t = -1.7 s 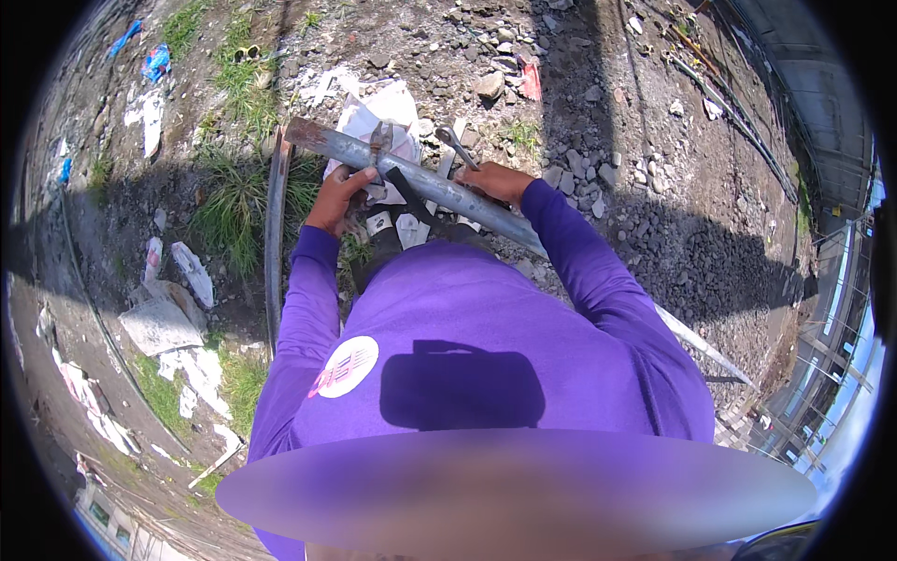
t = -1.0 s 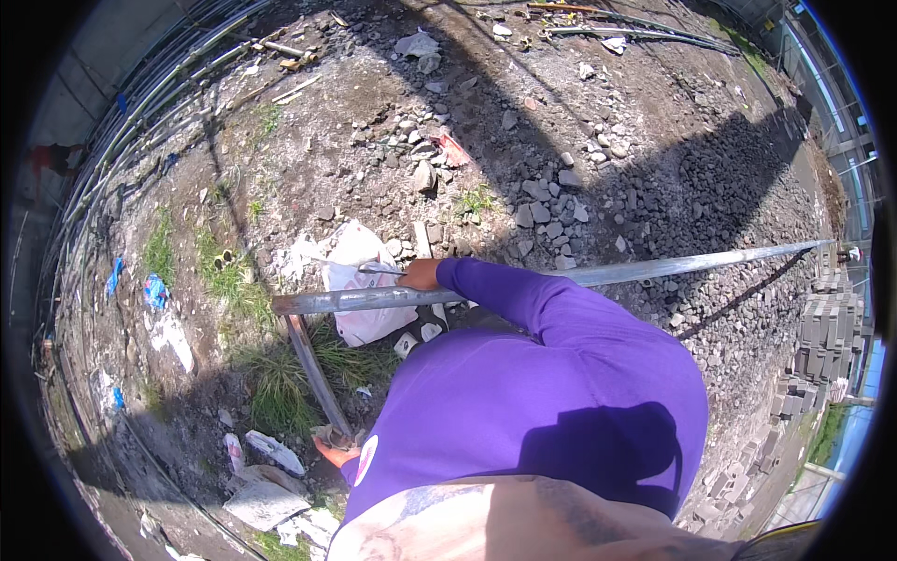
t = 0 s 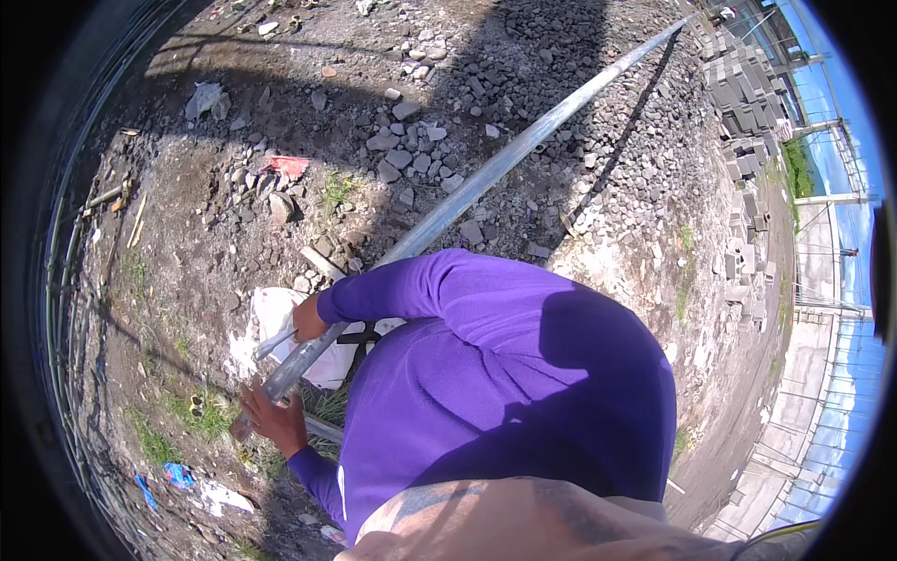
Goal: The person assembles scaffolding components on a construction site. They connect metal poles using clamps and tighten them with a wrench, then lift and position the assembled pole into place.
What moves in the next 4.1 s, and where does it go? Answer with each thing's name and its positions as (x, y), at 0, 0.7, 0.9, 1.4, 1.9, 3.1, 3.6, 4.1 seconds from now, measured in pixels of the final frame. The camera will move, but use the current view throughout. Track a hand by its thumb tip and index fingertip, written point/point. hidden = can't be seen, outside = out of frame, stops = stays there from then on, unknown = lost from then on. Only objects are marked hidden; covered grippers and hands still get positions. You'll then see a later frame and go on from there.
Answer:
long galvanized pole with rusty end: (455, 205) (403, 253) (358, 284) (358, 261) (362, 269) (443, 162) stops
steel ratchet wrench: (276, 341) (474, 68) hidden hidden hidden (407, 200) (391, 226) hidden
left hand: (292, 397)/(255, 377) (301, 373)/(291, 363) (296, 368)/(285, 357) (284, 358)/(271, 350) (311, 352)/(276, 327) (359, 376)/(342, 373) (419, 438)/(423, 440) (338, 478)/(339, 479)
right hand: (298, 344)/(311, 332) (475, 90)/(481, 88) (507, 95)/(513, 96) (451, 111)/(458, 112) (448, 106)/(457, 111) (413, 212)/(426, 215) (401, 227)/(407, 215) (357, 227)/(366, 224)

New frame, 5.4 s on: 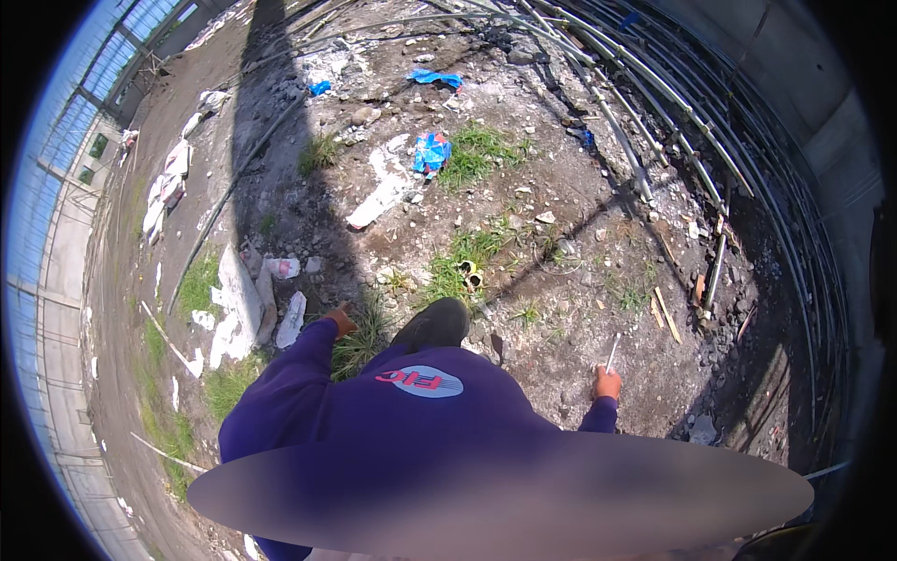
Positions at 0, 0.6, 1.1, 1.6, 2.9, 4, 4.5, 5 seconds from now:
steel ratchet wrench: (612, 353) (659, 348) (700, 276) (686, 181) hidden hidden (540, 43) (578, 51)
long galvanized scaffold pole: hidden (605, 54) (605, 54) (605, 54) outside (539, 9) outside outside
left hand: (351, 333)/(349, 328) (571, 211)/(566, 204) (539, 202)/(520, 203) (556, 166)/(551, 172) (551, 111)/(551, 120) (568, 133)/(574, 144) (564, 131)/(559, 139) (488, 142)/(487, 151)
right hand: (599, 364)/(598, 375) (645, 353)/(650, 366) (691, 283)/(691, 296) (686, 181)/(689, 192) (597, 63)/(603, 67) (586, 66)/(589, 65) (546, 41)/(545, 50) (590, 51)/(590, 53)

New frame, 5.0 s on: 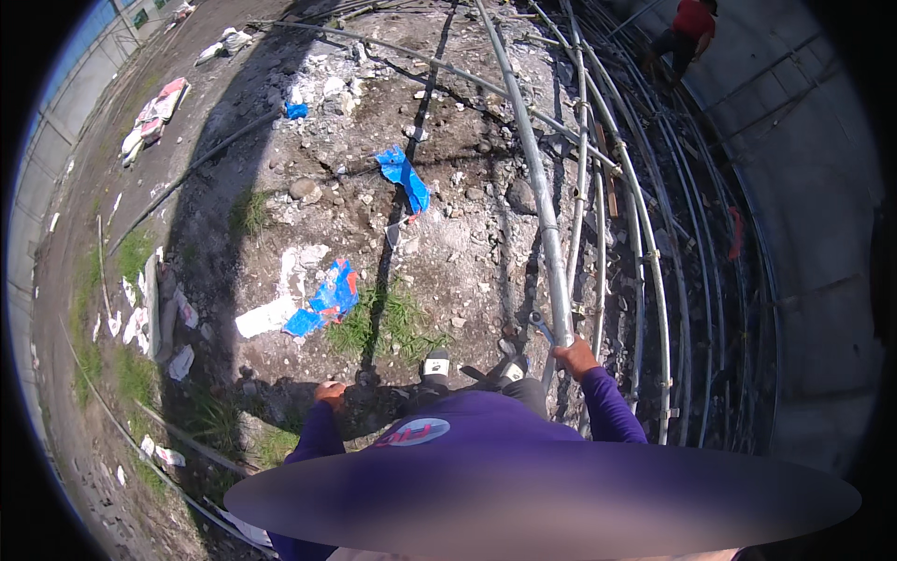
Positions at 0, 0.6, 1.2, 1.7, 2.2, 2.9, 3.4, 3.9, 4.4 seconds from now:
steel ratchet wrench: (544, 331) (523, 344) (483, 345) (514, 391) (530, 448) (545, 510) (373, 456) (496, 468) (401, 434)
long galvanized scaffold pole: (516, 101) (530, 166) (487, 132) (454, 158) (377, 253) (309, 299) (306, 304) (332, 360) (360, 437)
left hand: (346, 385)/(344, 388) (396, 379)/(393, 377) (504, 281)/(508, 292) (446, 287)/(443, 291) (337, 414)/(328, 409) (320, 434)/(314, 428) (290, 534)/(278, 519) (326, 545)/(314, 533) outside/(351, 550)
right hand: (556, 349)/(561, 339) (529, 361)/(540, 357) (484, 375)/(507, 368) (510, 417)/(511, 421) (559, 556)/(561, 559) (527, 522)/(541, 517) (386, 473)/(395, 463) (497, 483)/(506, 477) (394, 453)/(399, 441)

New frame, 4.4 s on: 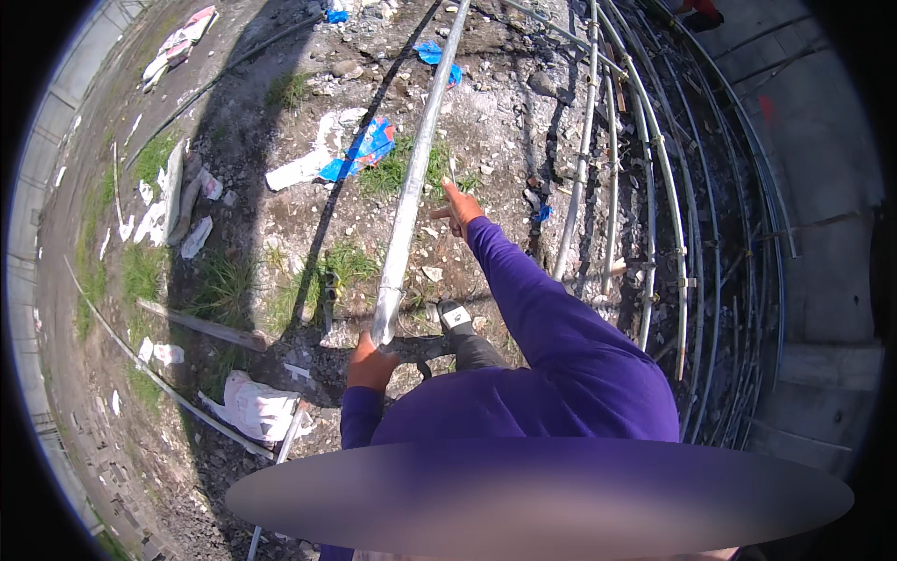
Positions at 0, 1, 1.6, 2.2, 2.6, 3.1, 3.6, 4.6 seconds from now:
steel ratchet wrench: (453, 175) (434, 221) (406, 282) (378, 345) (404, 328) (436, 307) (436, 224) hidden
long galvanized scaffold pole: (429, 123) (424, 165) (411, 227) (390, 226) (417, 182) (427, 180) (428, 159) (417, 316)
left hand: (390, 355)/(375, 340) (391, 466)/(372, 454) (401, 481)/(383, 479) (307, 474)/(276, 452) (401, 372)/(393, 367) (411, 377)/(399, 373) (405, 382)/(396, 378) (414, 395)/(399, 382)
right hand: (447, 186)/(446, 200) (436, 179)/(423, 188) (424, 205)/(427, 211) (361, 321)/(362, 328) (374, 330)/(378, 339) (433, 282)/(433, 295) (435, 195)/(432, 213) (418, 167)/(422, 168)

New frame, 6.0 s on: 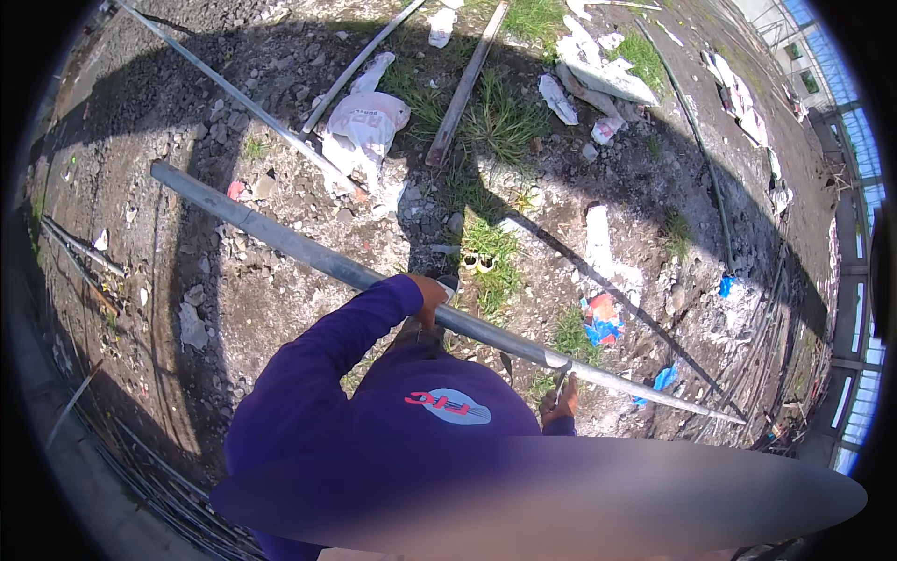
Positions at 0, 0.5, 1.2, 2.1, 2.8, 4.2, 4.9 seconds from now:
steel ratchet wrench: (561, 387) (583, 374) (649, 337) hidden (611, 308) hidden hidden
long galvanized scaffold pole: (512, 344) (540, 277) (645, 319) (657, 336) (655, 312) (615, 306) (616, 283)
left hand: (424, 327)/(434, 307) (459, 254)/(465, 240) (445, 174)/(449, 155) (597, 305)/(591, 290) (581, 269)/(579, 257) (377, 167)/(391, 147) (589, 261)/(577, 257)
right hand: (576, 374)/(561, 381) (571, 388)/(570, 390) (667, 340)/(651, 333) (651, 321)/(638, 323) (644, 297)/(632, 302) (628, 326)/(621, 317) (591, 278)/(588, 263)

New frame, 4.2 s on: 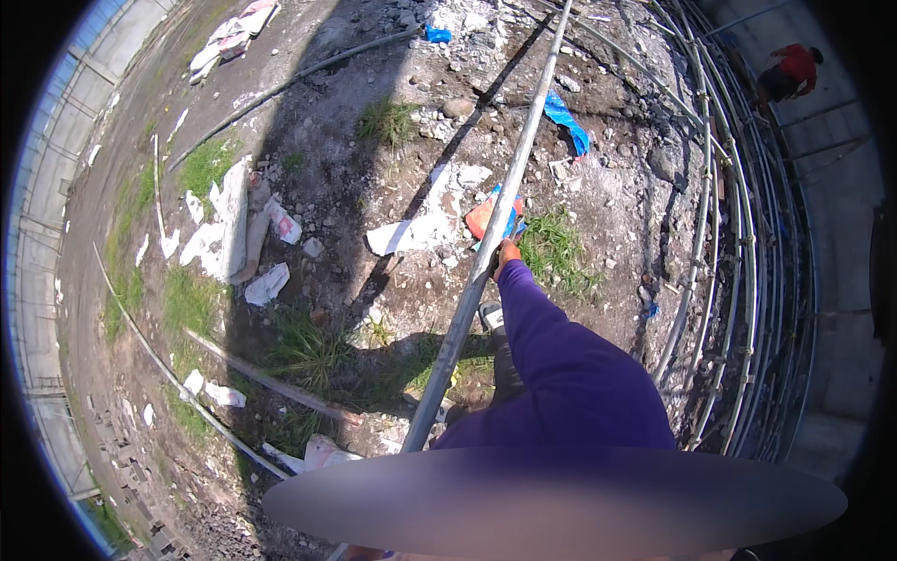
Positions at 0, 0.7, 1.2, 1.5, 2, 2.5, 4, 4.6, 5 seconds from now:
steel ratchet wrench: hidden hidden (521, 312) (535, 237) (520, 237) hidden hidden hidden hidden
long galvanized scaffold pole: (479, 278) (452, 297) (459, 318) (446, 333) (467, 336) (415, 422) (429, 428) (375, 461) (323, 454)
left hand: (384, 539)/(364, 522) (431, 363)/(429, 363) (424, 433)/(416, 420) (382, 503)/(370, 492) (396, 518)/(380, 516) (371, 513)/(366, 510) (432, 456)/(419, 457) (387, 501)/(383, 502) (348, 490)/(351, 496)
right hand: (502, 237)/(492, 241) (450, 328)/(433, 333) (520, 301)/(512, 311) (514, 252)/(510, 253) (510, 245)/(494, 249) (489, 229)/(476, 244) (432, 295)/(435, 311) (328, 360)/(343, 366) (263, 372)/(279, 379)

